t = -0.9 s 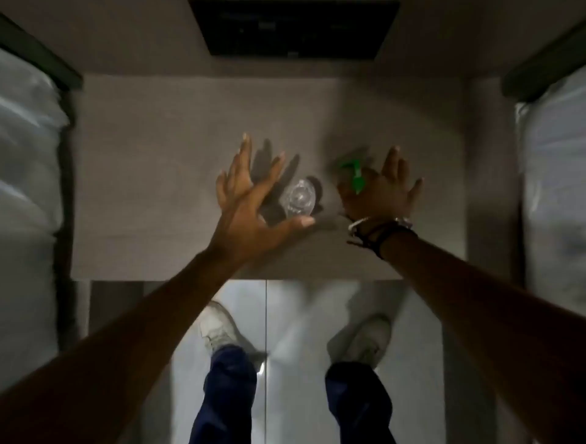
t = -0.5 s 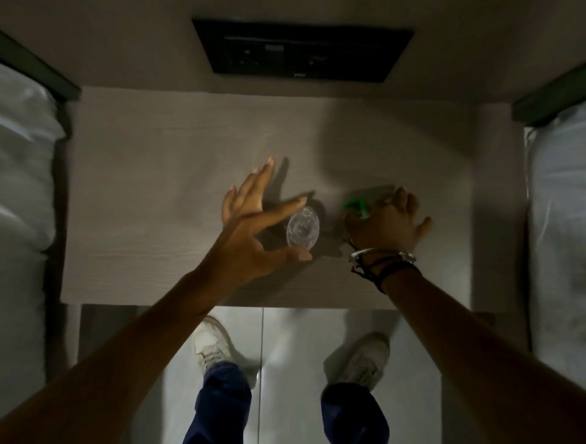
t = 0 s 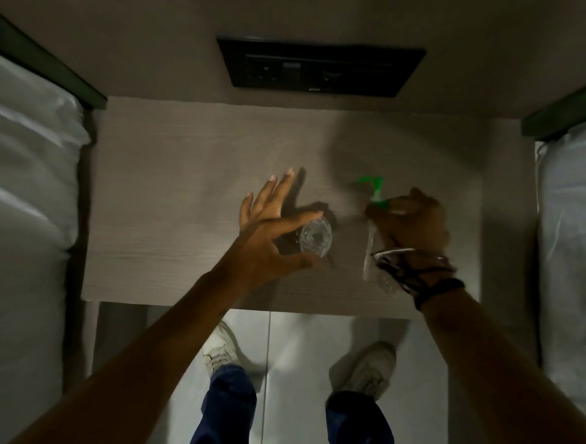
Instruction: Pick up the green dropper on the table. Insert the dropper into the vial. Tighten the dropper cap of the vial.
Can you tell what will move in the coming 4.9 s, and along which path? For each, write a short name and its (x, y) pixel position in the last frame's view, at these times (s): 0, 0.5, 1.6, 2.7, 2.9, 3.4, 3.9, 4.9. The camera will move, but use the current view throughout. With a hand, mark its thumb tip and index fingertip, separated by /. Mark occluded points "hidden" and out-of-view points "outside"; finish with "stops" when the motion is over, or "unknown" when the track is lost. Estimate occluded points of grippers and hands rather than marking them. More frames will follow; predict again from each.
green pump-style dropper cap with clear tube: (377, 199) (365, 170) (318, 235) (320, 241) (318, 235) (323, 234) (326, 234) (325, 240)
left hand: (321, 259)/(322, 212) (320, 261)/(320, 211) (315, 258)/(314, 216) (315, 258)/(317, 208) (318, 254)/(314, 217) (319, 258)/(317, 211) (322, 257)/(319, 211) (316, 248)/(318, 219)
right hand: (363, 198)/(375, 202) (346, 188)/(357, 157) (297, 253)/(309, 208) (304, 250)/(309, 213) (293, 253)/(319, 214) (304, 252)/(309, 216) (313, 246)/(311, 214) (295, 243)/(329, 227)

